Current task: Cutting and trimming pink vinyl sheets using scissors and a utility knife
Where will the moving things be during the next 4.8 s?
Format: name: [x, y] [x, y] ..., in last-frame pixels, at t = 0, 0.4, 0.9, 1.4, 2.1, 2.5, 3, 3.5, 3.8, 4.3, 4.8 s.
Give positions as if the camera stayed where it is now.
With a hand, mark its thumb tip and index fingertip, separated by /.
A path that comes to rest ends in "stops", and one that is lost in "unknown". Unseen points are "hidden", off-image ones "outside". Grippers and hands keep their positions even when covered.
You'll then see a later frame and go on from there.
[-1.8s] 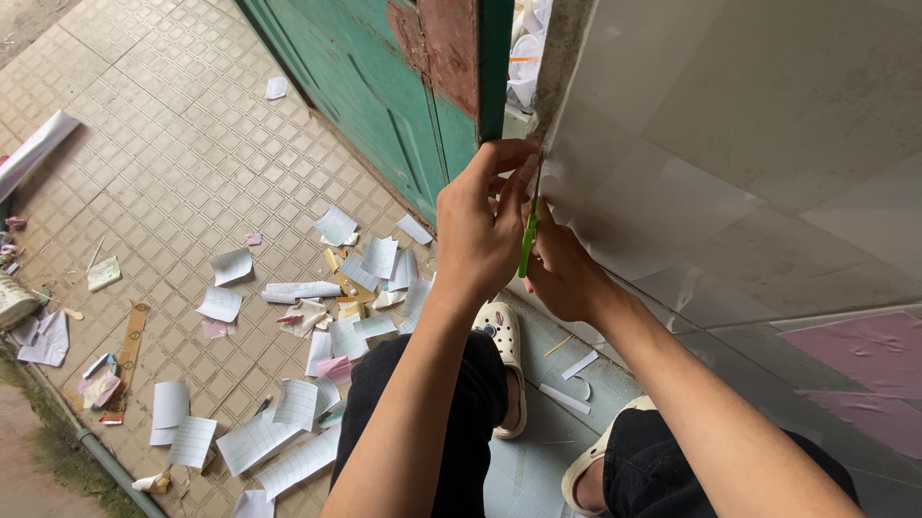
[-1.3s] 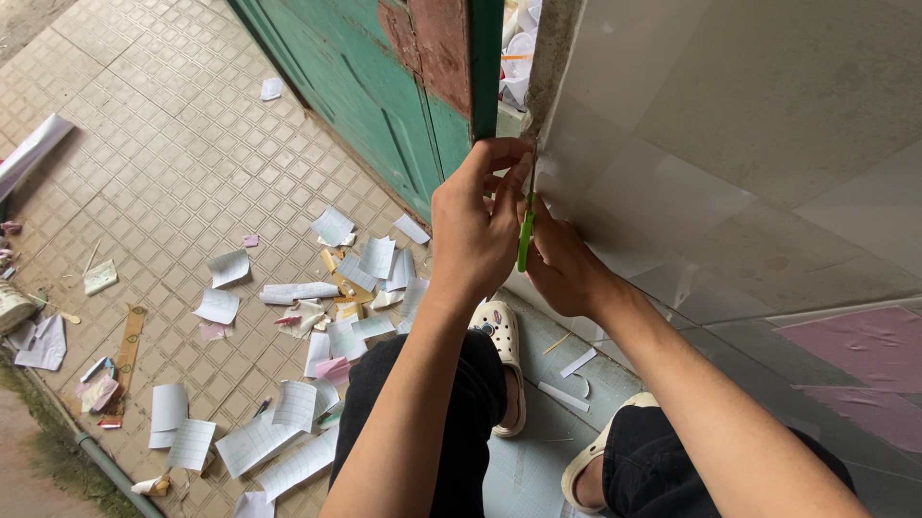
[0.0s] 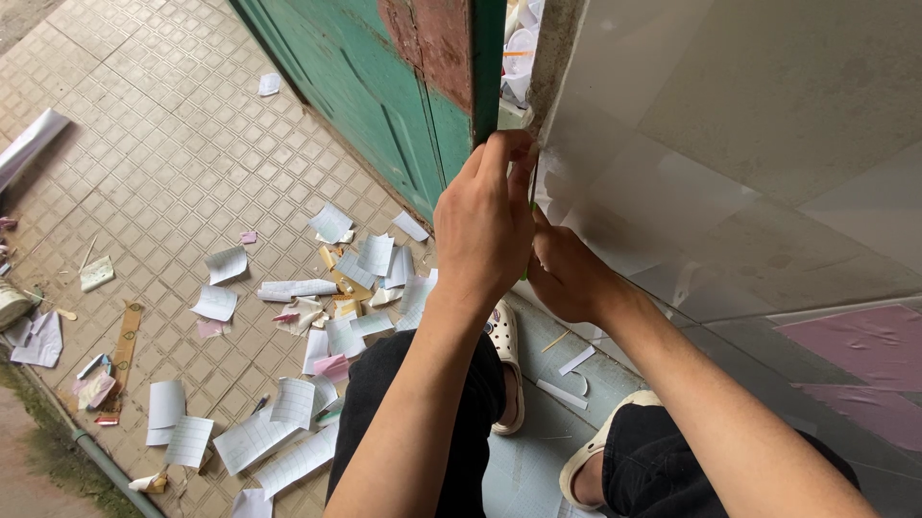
green-handled scissors: [533, 209] [518, 287] [537, 242] [559, 232] [562, 200] [566, 196] [574, 197] [567, 201] [565, 204] stops
right hand: [531, 249]/[507, 235] [498, 285]/[499, 275] [519, 271]/[504, 251] [550, 262]/[516, 253] [588, 215]/[524, 233] [597, 201]/[530, 229] [612, 194]/[562, 235] [589, 213]/[555, 234] [588, 227]/[556, 236] [573, 240]/[558, 253] [564, 226]/[527, 244]

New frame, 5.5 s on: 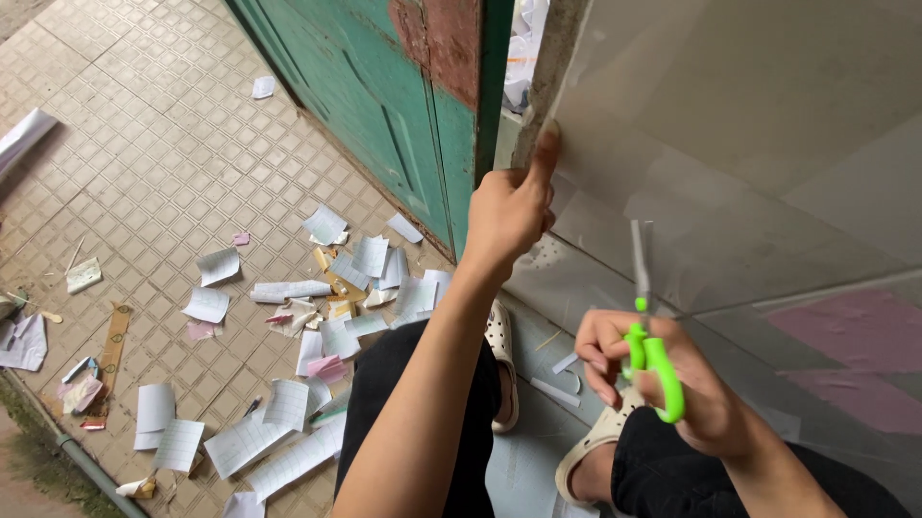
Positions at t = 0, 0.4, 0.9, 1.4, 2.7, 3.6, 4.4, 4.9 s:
green-handled scissors: [644, 328] outside outside outside hidden hidden hidden hidden
silver and black utility knife: hidden hidden outside outside [612, 238] [550, 197] [544, 184] [550, 190]
left hand: [557, 125]/[532, 206] [546, 146]/[571, 209] [545, 142]/[555, 169] [780, 375]/[761, 404] [635, 304]/[645, 294] [530, 189]/[529, 177] [541, 177]/[538, 162] [546, 182]/[541, 173]
right hand: [638, 378]/[638, 370] outside outside outside [610, 331]/[637, 295] [611, 195]/[610, 199] stops

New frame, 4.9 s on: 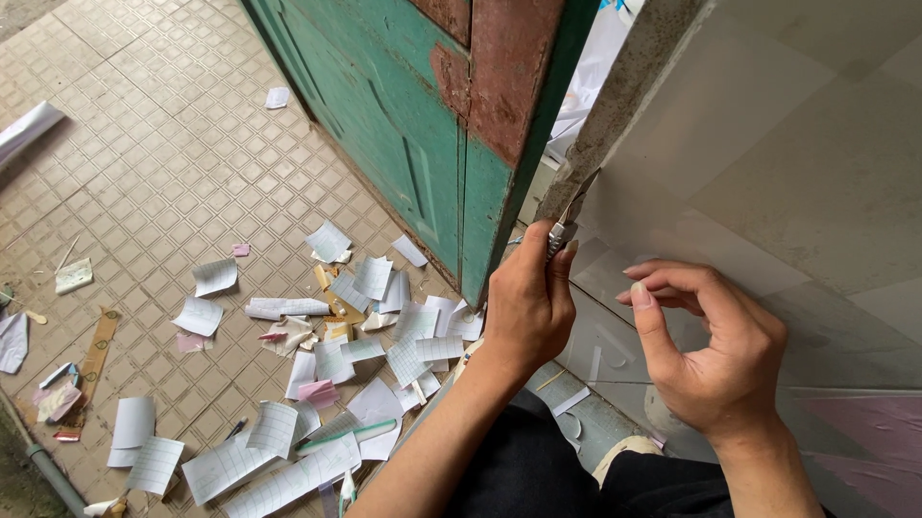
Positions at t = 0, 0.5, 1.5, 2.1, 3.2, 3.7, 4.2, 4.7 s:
silver and black utility knife: [560, 235] [562, 232] [537, 266] [506, 272] [536, 231] [536, 231] [536, 229] [533, 261]
left hand: [566, 249]/[561, 238] [561, 248]/[557, 234] [537, 281]/[529, 271] [518, 295]/[518, 279] [559, 252]/[558, 240] [559, 251]/[561, 237] [556, 248]/[556, 238] [549, 282]/[549, 267]
right hand: [645, 284]/[640, 284] [645, 285]/[641, 288] [645, 289]/[642, 297] [620, 303]/[618, 307] [613, 313]/[616, 316] [610, 311]/[614, 316] [607, 310]/[611, 313] [601, 312]/[601, 315]

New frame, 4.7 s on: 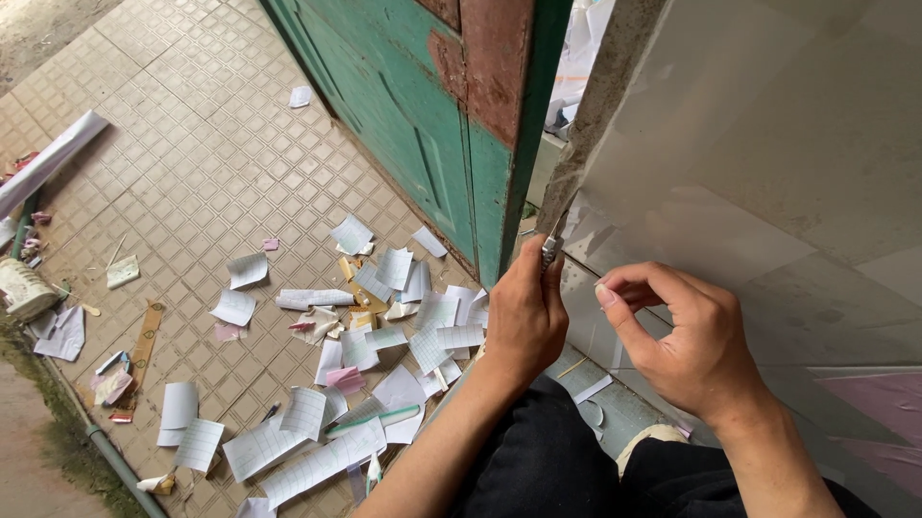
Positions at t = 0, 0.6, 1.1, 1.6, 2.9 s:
silver and black utility knife: [550, 248] [571, 301] [623, 323] [622, 341] hidden
left hand: [558, 264]/[558, 250] [560, 314]/[568, 292] [569, 238]/[585, 266] [572, 170]/[583, 201] outside
right hand: [607, 292]/[608, 295] [586, 314]/[589, 288] [625, 283]/[623, 329] [611, 308]/[604, 339] outside

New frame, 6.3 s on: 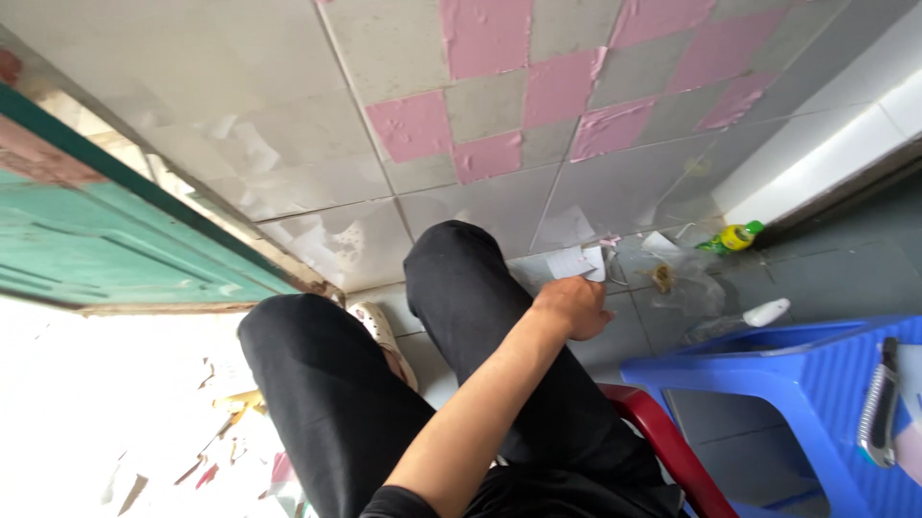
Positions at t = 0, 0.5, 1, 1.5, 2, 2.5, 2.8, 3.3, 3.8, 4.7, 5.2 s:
large pink vinyl sheet: hidden hidden [677, 256] [386, 237] [308, 134] [314, 192] [312, 206] [353, 244] [362, 253] [330, 179] [330, 193]
left hand: [612, 311]/[595, 306] [620, 301]/[597, 299] [523, 216]/[576, 177] [293, 206]/[309, 195] [229, 149]/[246, 150] [192, 153]/[221, 184] [181, 163]/[172, 217] [102, 187]/[167, 226] [344, 182]/[347, 185] [258, 192]/[264, 195] [262, 197]/[269, 214]

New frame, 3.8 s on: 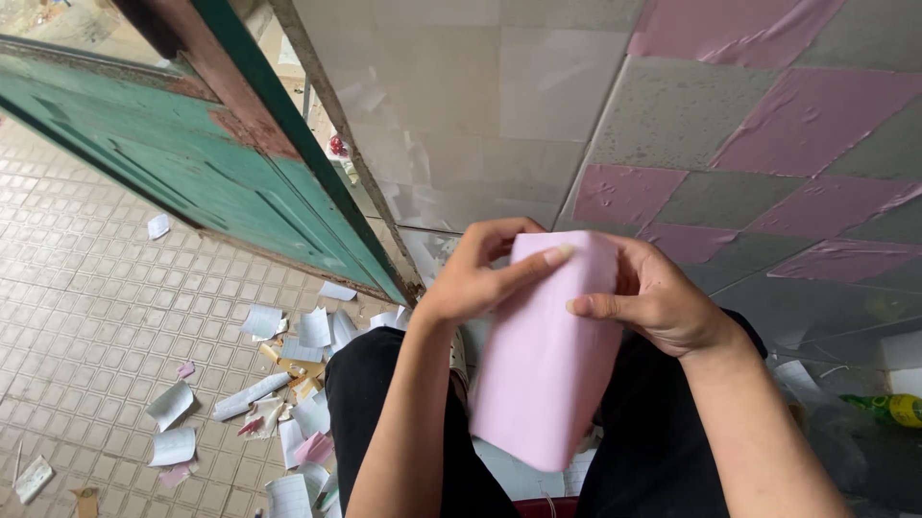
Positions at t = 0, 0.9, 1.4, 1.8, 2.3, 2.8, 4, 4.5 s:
large pink vinyl sheet: [547, 345] [540, 246] [520, 251] [575, 220] [646, 129] [647, 99] [640, 104] [649, 138]
left hand: [561, 259]/[554, 257] [454, 234]/[452, 233] [451, 236]/[447, 252] [475, 218]/[480, 211] [507, 163]/[496, 141] [497, 157]/[487, 153] [497, 137]/[490, 142] [488, 156]/[473, 136]
right hand: [562, 306]/[551, 259] [558, 225]/[561, 179] [587, 249]/[595, 201] [630, 199]/[652, 182] [765, 58]/outside [794, 46]/outside [775, 44]/[831, 51] [786, 91]/[836, 76]

